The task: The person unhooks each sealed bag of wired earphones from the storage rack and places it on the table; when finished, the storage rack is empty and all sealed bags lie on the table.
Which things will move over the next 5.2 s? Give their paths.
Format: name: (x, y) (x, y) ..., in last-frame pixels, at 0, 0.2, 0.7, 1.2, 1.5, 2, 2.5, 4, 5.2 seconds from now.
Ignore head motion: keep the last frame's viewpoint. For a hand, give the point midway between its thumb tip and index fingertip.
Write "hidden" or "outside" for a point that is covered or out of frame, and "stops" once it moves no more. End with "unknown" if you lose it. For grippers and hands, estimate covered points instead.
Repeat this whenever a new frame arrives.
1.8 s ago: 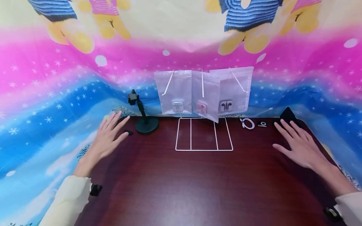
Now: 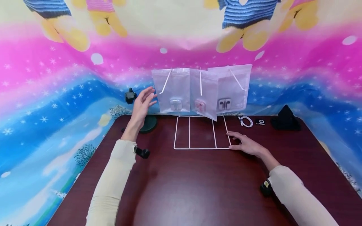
sealed bag with light blue earphones: (173, 90) (173, 90) (174, 90) (174, 92) (173, 94) (170, 102) (167, 111) (146, 146) (149, 157)
left hand: (151, 90) (149, 84) (150, 74) (152, 76) (152, 80) (148, 84) (145, 90) (123, 118) (130, 131)

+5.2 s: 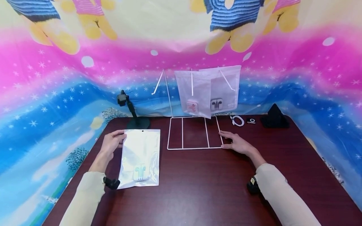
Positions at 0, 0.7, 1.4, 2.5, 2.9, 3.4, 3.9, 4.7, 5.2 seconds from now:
sealed bag with light blue earphones: (140, 158) (143, 160) (145, 167) stops
sealed bag with pink earphones: (195, 94) (195, 94) (195, 94) (195, 94) (195, 94) (195, 94) (196, 94) (193, 105) (192, 113)
left hand: (123, 132) (131, 135) (127, 126) (156, 105) (168, 97) (172, 88) (176, 85) (174, 88) (174, 95)

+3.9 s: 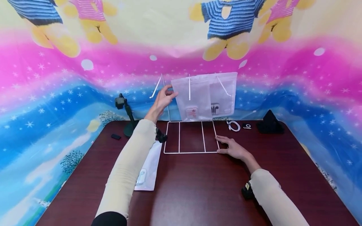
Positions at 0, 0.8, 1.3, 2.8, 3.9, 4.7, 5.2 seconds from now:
sealed bag with pink earphones: (193, 99) (190, 109) (189, 117) (165, 135) (88, 151) (82, 161) (88, 163)
left hand: (174, 89) (172, 92) (171, 99) (143, 110) (60, 129) (63, 135) (71, 135)

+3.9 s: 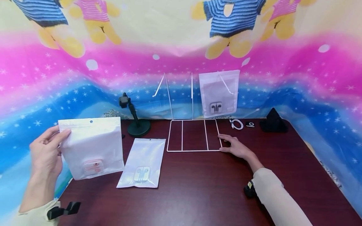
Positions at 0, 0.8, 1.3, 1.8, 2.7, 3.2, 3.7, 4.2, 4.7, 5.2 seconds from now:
sealed bag with pink earphones: (93, 148) (87, 157) (94, 160) (102, 162) stops
left hand: (66, 127) (69, 133) (76, 134) (86, 138) (106, 125) (137, 120) (155, 127) (165, 137) (167, 141) (167, 141)

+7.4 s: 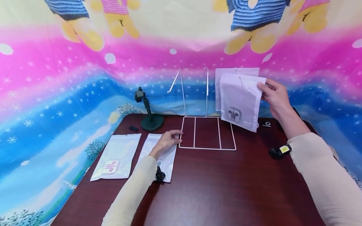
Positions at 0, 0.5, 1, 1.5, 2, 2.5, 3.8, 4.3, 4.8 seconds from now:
sealed bag with black earphones: (241, 102) (245, 111) (252, 120) (257, 123) (271, 149) hidden (264, 158) stops
right hand: (254, 81) (261, 89) (270, 93) (277, 99) (288, 123) unknown

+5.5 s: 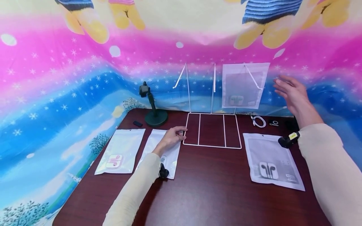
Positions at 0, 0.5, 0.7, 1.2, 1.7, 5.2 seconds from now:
sealed bag with mint green earphones: (244, 86) (244, 88) (245, 89) (248, 96) (250, 104) (324, 167)
right hand: (275, 77) (265, 70) (262, 71) (262, 74) (269, 85) (339, 139)

